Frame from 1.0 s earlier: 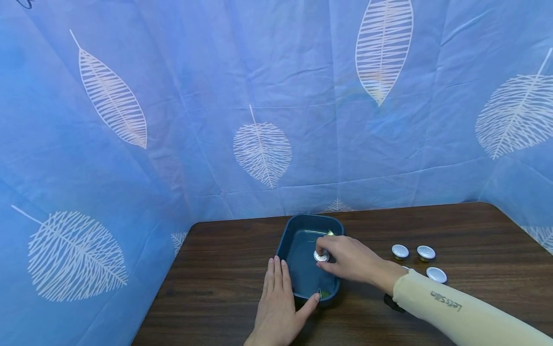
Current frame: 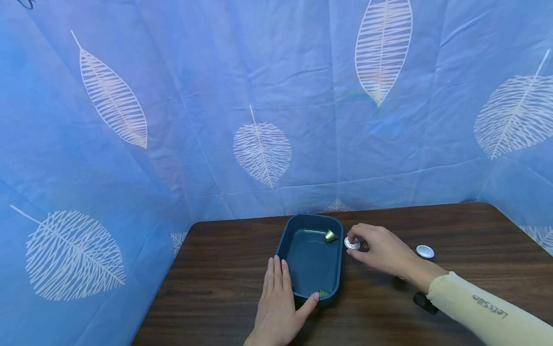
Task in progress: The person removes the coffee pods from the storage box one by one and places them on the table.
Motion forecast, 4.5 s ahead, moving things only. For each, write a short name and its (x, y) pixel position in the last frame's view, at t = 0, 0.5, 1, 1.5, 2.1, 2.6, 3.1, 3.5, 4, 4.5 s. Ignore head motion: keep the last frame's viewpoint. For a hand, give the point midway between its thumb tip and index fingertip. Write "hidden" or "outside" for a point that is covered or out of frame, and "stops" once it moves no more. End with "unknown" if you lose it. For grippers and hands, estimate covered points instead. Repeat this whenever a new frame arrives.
green coffee pod with silver lid: (352, 244) (364, 247) (372, 268) (382, 291) (395, 298) (412, 300) stops
right hand: (355, 249) (365, 253) (374, 274) (384, 297) (397, 306) (415, 308) (416, 308) (416, 308) (415, 300) (408, 269)

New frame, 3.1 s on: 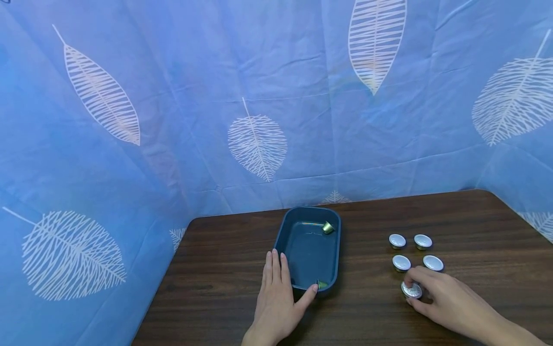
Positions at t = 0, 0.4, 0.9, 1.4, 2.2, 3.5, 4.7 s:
right hand: (414, 298) (413, 298) (412, 290) (405, 260) (378, 235) (324, 227) (319, 230)

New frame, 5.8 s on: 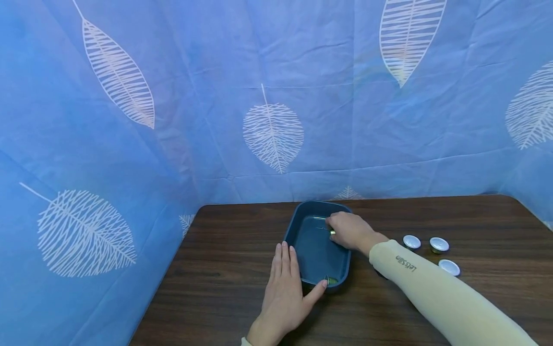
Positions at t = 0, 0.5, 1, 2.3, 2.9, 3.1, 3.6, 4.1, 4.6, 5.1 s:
green coffee pod with silver lid: (334, 233) (330, 232) hidden (328, 230) (328, 231) (328, 231) (326, 228) (328, 223) (344, 221) (372, 233)
right hand: (334, 234) (332, 233) (332, 233) (329, 231) (329, 233) (329, 234) (329, 232) (333, 226) (349, 225) (372, 237)

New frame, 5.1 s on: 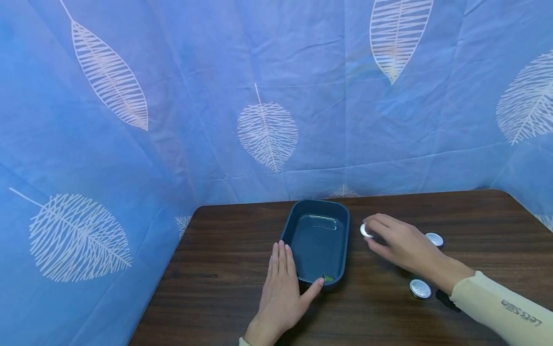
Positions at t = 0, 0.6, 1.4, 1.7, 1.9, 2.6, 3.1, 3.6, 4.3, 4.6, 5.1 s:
green coffee pod with silver lid: (367, 231) (410, 246) (440, 269) (451, 279) (454, 285) (460, 291) stops
right hand: (368, 234) (412, 253) (442, 277) (453, 287) (450, 290) (457, 300) (458, 277) (410, 237) (347, 237) (322, 251) (315, 272)

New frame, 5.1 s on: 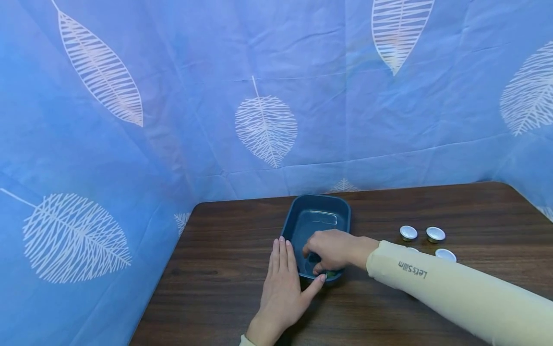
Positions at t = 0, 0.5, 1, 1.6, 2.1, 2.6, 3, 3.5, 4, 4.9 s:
green coffee pod with silver lid: (330, 275) (330, 273) (329, 272) (328, 269) (324, 259) (321, 253) (329, 226) (371, 199) (402, 198) (406, 209)
right hand: (315, 268) (321, 275) (332, 276) (330, 270) (327, 262) (326, 256) (339, 234) (379, 208) (408, 202) (418, 213)

